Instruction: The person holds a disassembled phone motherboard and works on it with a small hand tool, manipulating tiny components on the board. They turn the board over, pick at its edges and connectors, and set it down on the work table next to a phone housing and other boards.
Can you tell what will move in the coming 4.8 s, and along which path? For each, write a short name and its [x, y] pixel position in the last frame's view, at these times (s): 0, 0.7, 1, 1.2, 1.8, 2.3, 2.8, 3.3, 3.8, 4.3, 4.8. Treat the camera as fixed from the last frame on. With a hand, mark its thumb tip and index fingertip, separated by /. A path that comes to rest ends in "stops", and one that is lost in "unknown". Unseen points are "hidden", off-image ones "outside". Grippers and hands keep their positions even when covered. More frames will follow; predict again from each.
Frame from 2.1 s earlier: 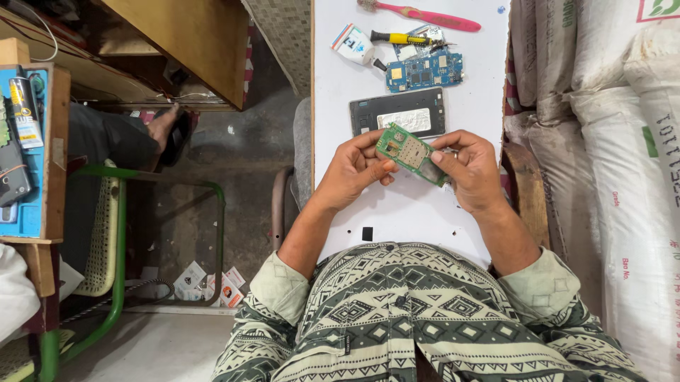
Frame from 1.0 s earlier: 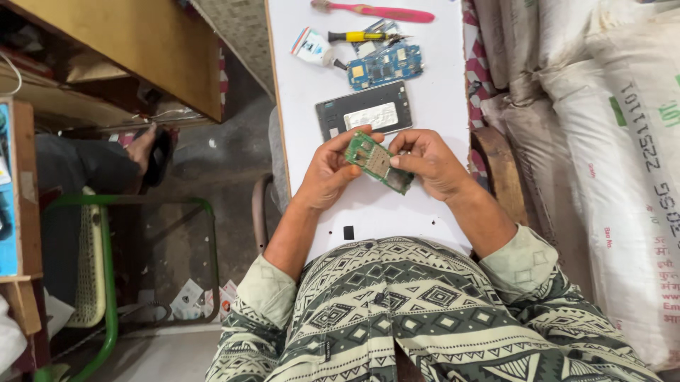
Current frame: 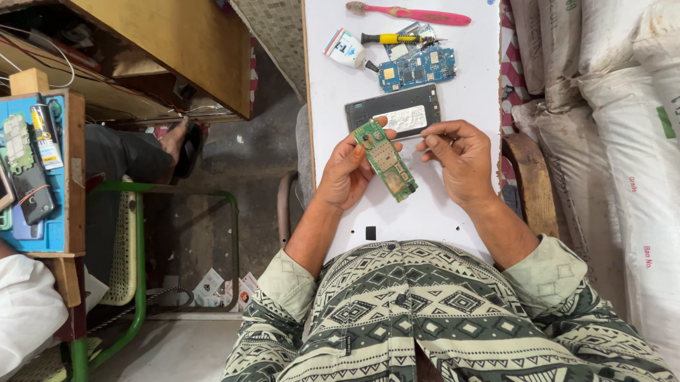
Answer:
green phone motherboard: [385, 160] [370, 162] [364, 159] [365, 157] [372, 154] [382, 157] [394, 160] [398, 160] [395, 162] [385, 158] [381, 158]
thin metal hand tool: [433, 138] [437, 141] [412, 149] [406, 154] [403, 155] [409, 156] [412, 150] [415, 148] [410, 149] [407, 148] [409, 162]
left hand: [361, 146]/[382, 121] [349, 138]/[378, 113] [346, 129]/[376, 110] [345, 128]/[374, 111] [347, 127]/[373, 107] [362, 135]/[379, 110] [388, 139]/[395, 116] [396, 137]/[401, 117] [391, 139]/[399, 118] [378, 137]/[386, 110] [366, 142]/[378, 114]
right hand: [430, 140]/[429, 132] [427, 147]/[431, 139] [413, 153]/[409, 141] [408, 157]/[405, 149] [407, 161]/[402, 146] [405, 161]/[405, 153] [408, 155]/[408, 148] [411, 156]/[411, 145] [405, 156]/[407, 149] [409, 156]/[398, 144] [410, 165]/[406, 156]

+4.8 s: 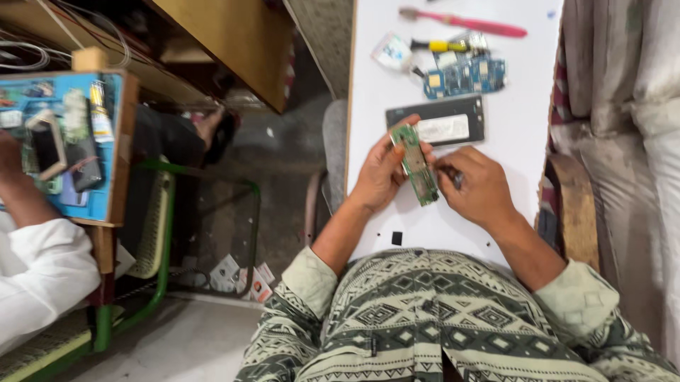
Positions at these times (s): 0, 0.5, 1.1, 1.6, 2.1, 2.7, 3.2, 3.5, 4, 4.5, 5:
green phone motherboard: [414, 164] [413, 165] [412, 162] [411, 157] [412, 159] [411, 159] [415, 150] [420, 149] [418, 149] [416, 146] [415, 142]
thin metal hand tool: [442, 172] [445, 203] [440, 206] [445, 199] [457, 203] [451, 194] [449, 180] [450, 173] [448, 174] [447, 168] [444, 161]
left hand: [402, 147]/[416, 120] [399, 150]/[409, 118] [399, 150]/[404, 119] [399, 146]/[397, 119] [402, 145]/[396, 121] [402, 144]/[395, 119] [414, 143]/[400, 111] [422, 143]/[410, 120] [420, 141]/[408, 122] [419, 141]/[406, 122] [418, 134]/[408, 123]
right hand: [442, 175]/[439, 166] [448, 204]/[451, 200] [444, 206]/[443, 204] [446, 200]/[444, 197] [449, 197]/[446, 198] [448, 195]/[449, 186] [447, 184]/[444, 173] [451, 179]/[446, 168] [447, 177]/[444, 167] [443, 173]/[442, 165] [444, 173]/[441, 156]

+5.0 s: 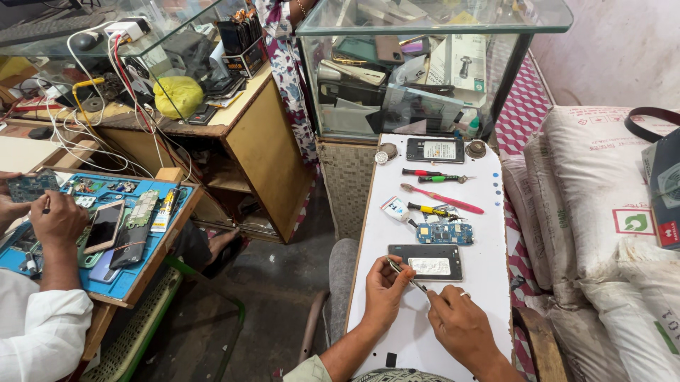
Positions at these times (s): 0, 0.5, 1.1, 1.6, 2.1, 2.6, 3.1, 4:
left hand: [411, 271]/[403, 261] [408, 270]/[400, 261] [402, 279]/[394, 267] [401, 281]/[392, 267] [403, 284]/[394, 269] [403, 282]/[394, 269] [399, 279]/[390, 267] [408, 295]/[398, 271]

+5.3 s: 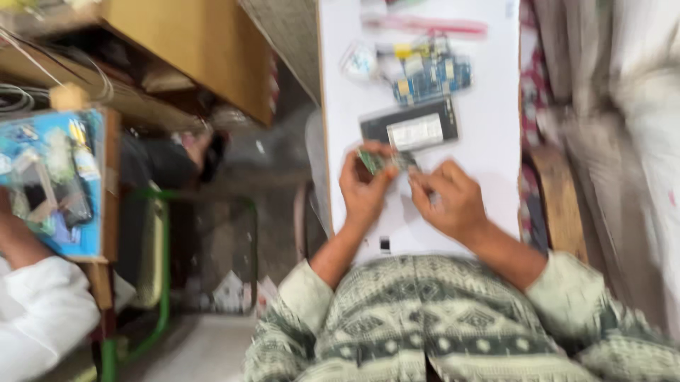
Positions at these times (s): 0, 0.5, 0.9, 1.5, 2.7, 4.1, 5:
green phone motherboard: [387, 162] [389, 152] [398, 148] [414, 148] [416, 163] [405, 166] [404, 169]
thin metal hand tool: [419, 179] [437, 161] [445, 143] [444, 159] [450, 152] [440, 159] [432, 161]
left hand: [396, 170]/[379, 150] [392, 151]/[377, 134] [398, 149]/[386, 127] [422, 178]/[404, 144] [416, 158]/[431, 141] [408, 173]/[417, 150] [403, 174]/[417, 150]
right hand: [413, 184]/[416, 179] [431, 156]/[430, 148] [435, 142]/[432, 132] [434, 147]/[423, 152] [433, 159]/[433, 153] [427, 159]/[424, 156] [429, 161]/[424, 159]

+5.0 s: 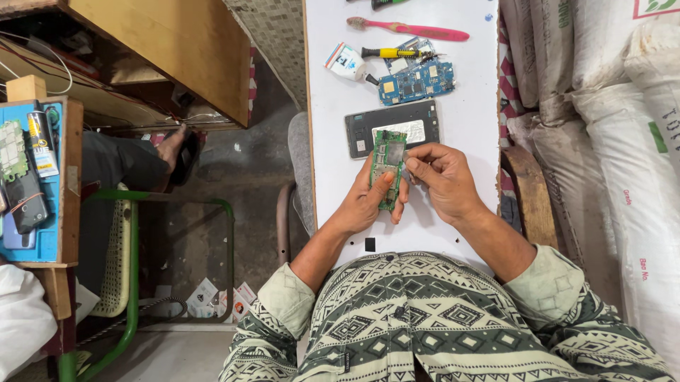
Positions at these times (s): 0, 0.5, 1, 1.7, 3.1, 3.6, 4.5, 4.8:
green phone motherboard: [388, 170] [388, 170] [389, 171] [392, 172] [391, 173] [393, 175] [396, 178] [398, 180]
thin metal hand tool: [414, 162] [416, 159] [420, 152] [418, 158] [419, 155] [419, 155] [424, 154] [426, 154]
left hand: [388, 174]/[400, 151] [388, 172]/[401, 154] [390, 174]/[401, 153] [394, 179]/[404, 155] [394, 178]/[403, 155] [394, 182]/[408, 159] [401, 185]/[409, 157] [402, 188]/[413, 158]
right hand: [412, 162]/[407, 160] [412, 161]/[409, 158] [418, 155]/[417, 152] [412, 161]/[411, 159] [413, 155]/[414, 157] [420, 157]/[419, 157] [422, 156]/[422, 154] [427, 157]/[425, 158]

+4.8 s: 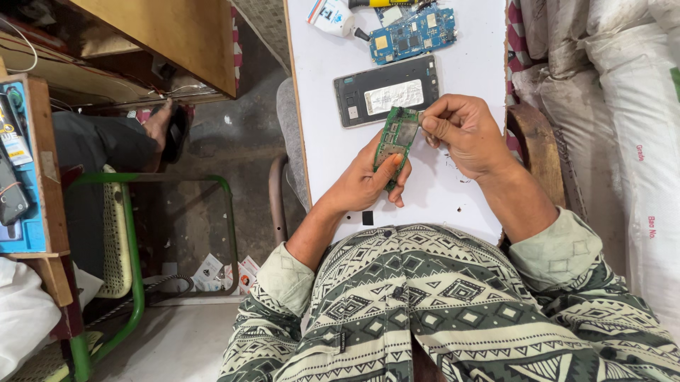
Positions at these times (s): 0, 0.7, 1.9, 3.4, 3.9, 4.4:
green phone motherboard: [395, 147] [392, 145] [374, 135] [388, 134] [389, 134] [393, 133]
thin metal hand tool: [425, 118] [423, 113] [416, 114] [403, 132] [401, 133] [404, 126]
left hand: [400, 156]/[411, 123] [395, 152]/[409, 127] [371, 135]/[394, 118] [388, 140]/[398, 112] [391, 136]/[402, 121] [397, 136]/[406, 124]
right hand: [426, 121]/[424, 121] [424, 119]/[424, 121] [416, 123]/[416, 114] [410, 140]/[398, 131] [413, 138]/[400, 129] [412, 134]/[403, 128]

